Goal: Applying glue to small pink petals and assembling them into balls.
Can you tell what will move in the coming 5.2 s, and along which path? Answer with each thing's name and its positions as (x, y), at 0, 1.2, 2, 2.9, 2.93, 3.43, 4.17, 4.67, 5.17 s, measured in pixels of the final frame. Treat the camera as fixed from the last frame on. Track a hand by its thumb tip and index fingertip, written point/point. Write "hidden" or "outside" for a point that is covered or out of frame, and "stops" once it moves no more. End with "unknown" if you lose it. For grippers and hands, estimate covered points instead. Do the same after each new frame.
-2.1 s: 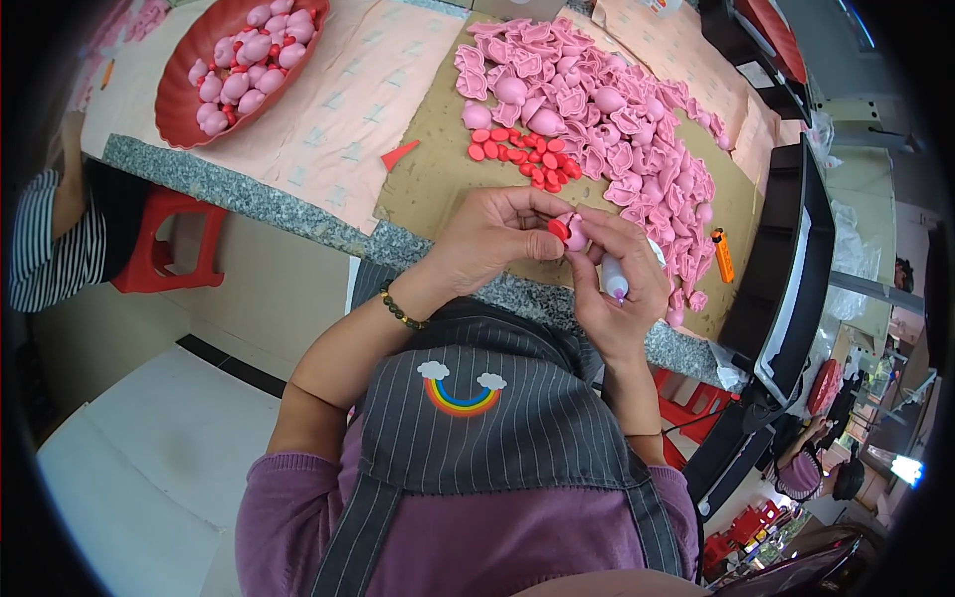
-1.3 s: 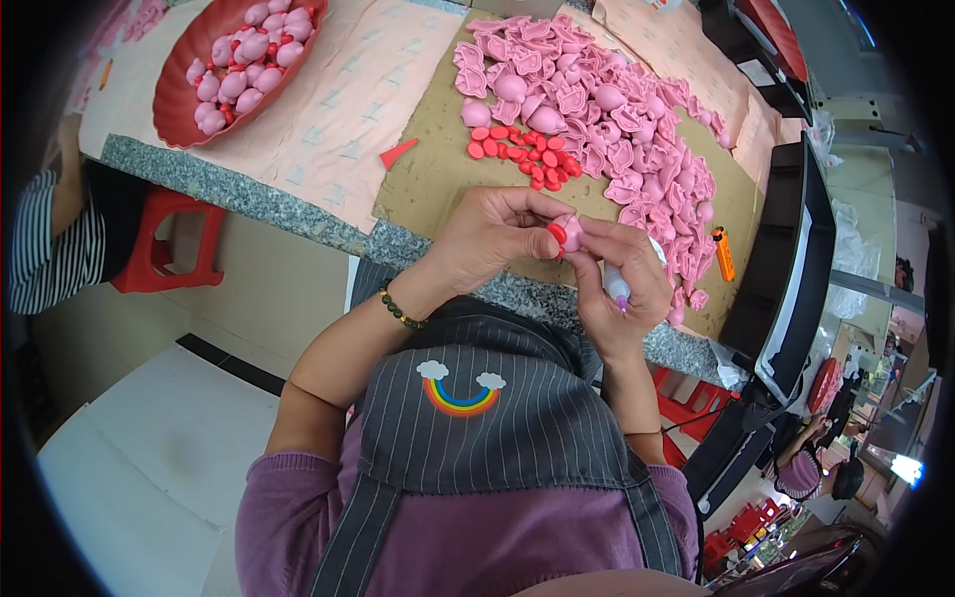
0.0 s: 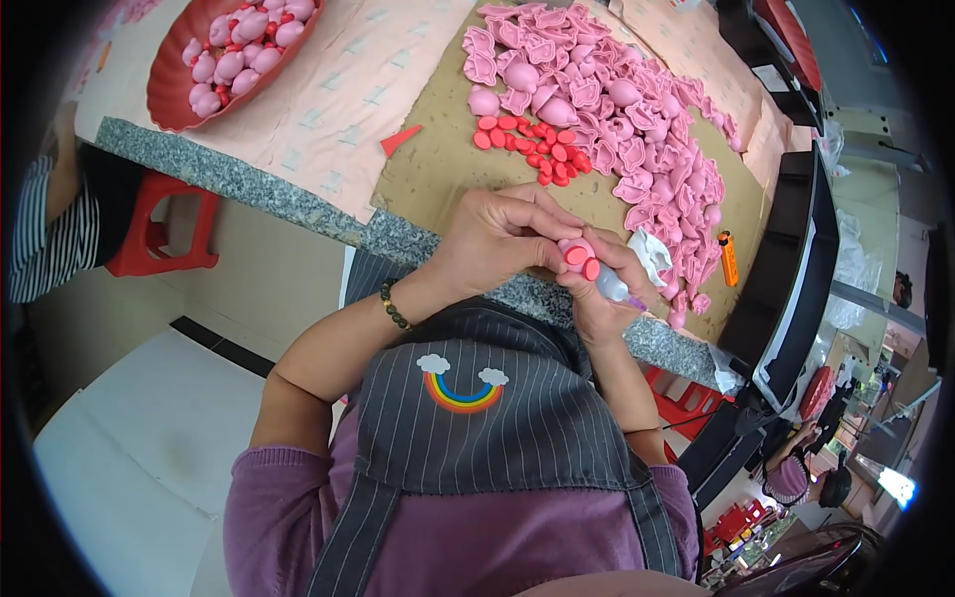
white glue bottle with purple nozzle: (612, 285) (617, 272) (602, 277) (617, 254) (618, 253) (621, 254) (611, 249) stops
pink ball toy with red feet: (577, 258) (582, 242) (561, 244) (576, 228) (577, 228) (580, 242) (571, 228) stops
left hand: (563, 257)/(576, 235) (569, 249)/(583, 219) (556, 248)/(563, 224) (565, 249)/(574, 209) (567, 250)/(576, 210) (567, 248)/(589, 221) (552, 231)/(573, 207) (544, 235)/(565, 221) (553, 244)/(556, 216)
right hand: (559, 284)/(586, 235) (566, 261)/(589, 222) (546, 264)/(576, 225) (579, 242)/(577, 212) (584, 241)/(577, 212) (574, 256)/(580, 235) (563, 249)/(583, 209) (552, 258)/(573, 226) (567, 255)/(582, 226)

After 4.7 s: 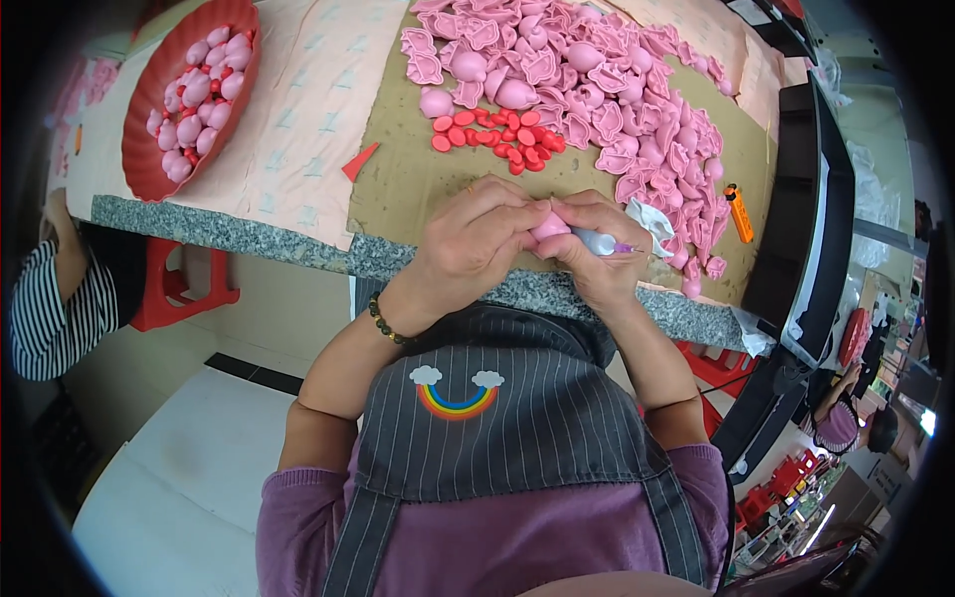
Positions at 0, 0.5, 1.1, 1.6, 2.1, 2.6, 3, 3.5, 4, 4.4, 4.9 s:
white glue bottle with purple nozzle: (597, 242) (592, 239) (574, 260) (574, 258) (582, 226) (576, 250) (573, 248) (587, 226) (597, 220) (603, 222) (602, 230)
pink ball toy with red feet: (549, 227) (545, 224) (534, 229) (533, 228) (532, 209) (536, 230) (536, 227) (545, 207) (549, 213) (560, 222) (557, 224)
left hand: (525, 227)/(542, 210) (533, 236)/(530, 206) (527, 235)/(527, 215) (523, 234)/(523, 213) (527, 216)/(529, 189) (522, 232)/(531, 213) (522, 231)/(530, 210) (531, 229)/(541, 187) (536, 224)/(543, 195) (543, 235)/(551, 204) (543, 235)/(549, 206)
right hand: (536, 251)/(553, 212) (546, 248)/(561, 211) (519, 261)/(550, 238) (518, 262)/(550, 243) (523, 229)/(553, 204) (514, 260)/(546, 210) (514, 255)/(544, 208) (537, 236)/(543, 183) (558, 232)/(553, 183) (574, 244)/(561, 198) (557, 241)/(561, 201)

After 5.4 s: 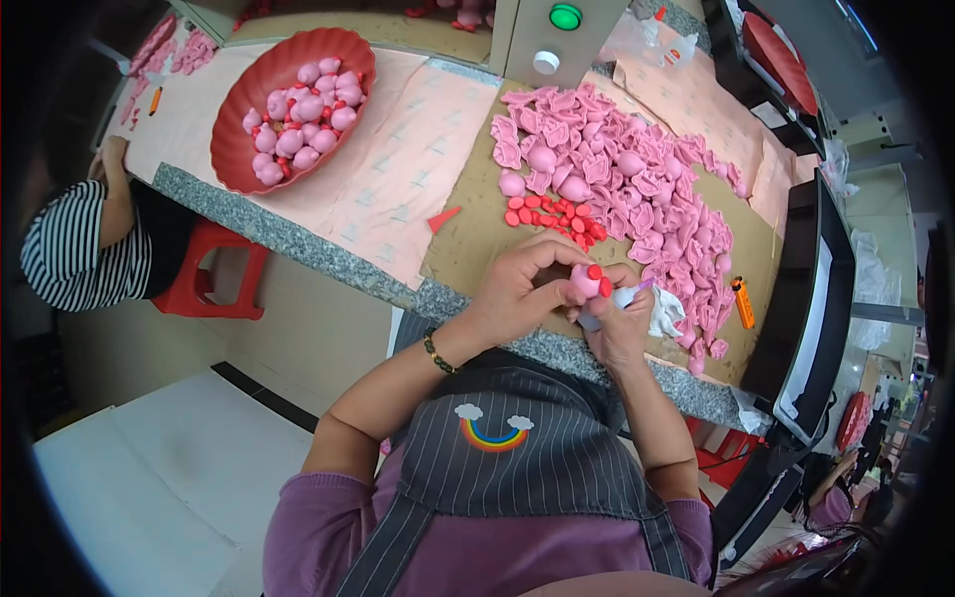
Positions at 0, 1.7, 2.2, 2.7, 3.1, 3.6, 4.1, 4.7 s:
white glue bottle with purple nozzle: (619, 298) (659, 268) (634, 279) (636, 269) (643, 273) (642, 281) (653, 283) (646, 253)
pink plastic petal: hidden (571, 233) (574, 242) (577, 242) (592, 245) (596, 257) (599, 259) (581, 245)
red plastic feet piece: hidden (605, 256) (594, 256) (590, 256) (590, 261) (580, 265) (582, 262) (565, 248)
left hand: (581, 292)/(587, 268) (573, 240)/(572, 225) (573, 248)/(576, 224) (573, 246)/(577, 230) (586, 272)/(594, 234) (582, 271)/(591, 237) (581, 273)/(590, 245) (570, 252)/(579, 231)
right hand: (588, 301)/(591, 271) (611, 264)/(620, 250) (586, 262)/(598, 247) (584, 263)/(600, 250) (597, 261)/(609, 257) (601, 262)/(601, 247) (603, 266)/(608, 259) (629, 263)/(633, 228)

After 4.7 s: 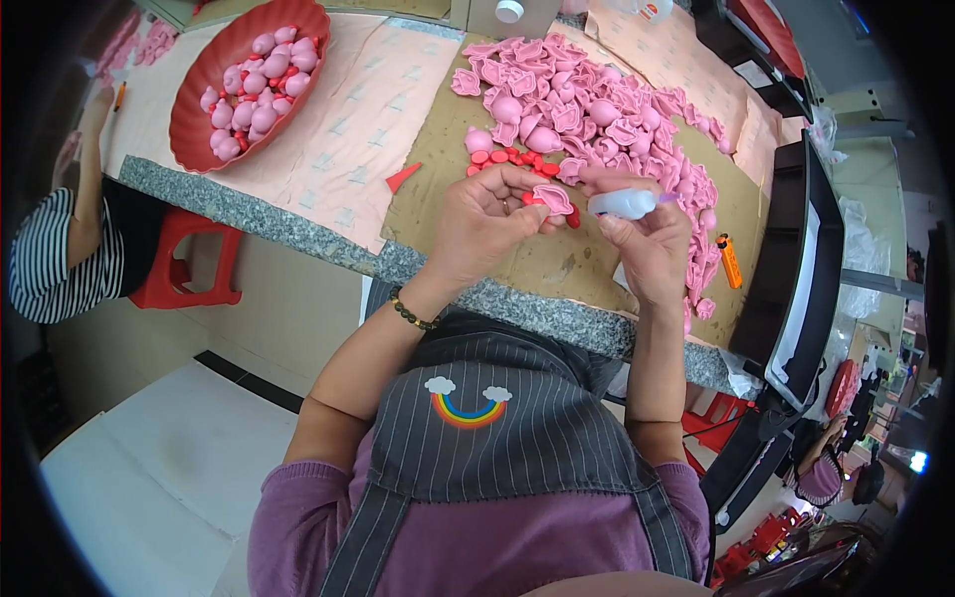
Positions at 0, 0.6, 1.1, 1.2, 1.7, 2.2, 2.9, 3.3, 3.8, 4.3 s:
white glue bottle with purple nozzle: (624, 204) (652, 259) (630, 257) (628, 257) (628, 257) (630, 258) stops
pink plastic petal: (552, 199) (559, 208) (562, 215) (562, 215) (562, 216) (564, 216) (563, 218) (563, 220) (563, 217) (560, 212)
left hand: (540, 206)/(550, 184) (544, 215)/(556, 186) (546, 221)/(560, 199) stops
right hand: (605, 216)/(609, 178) (632, 262)/(654, 245) (612, 255)/(635, 241) stops

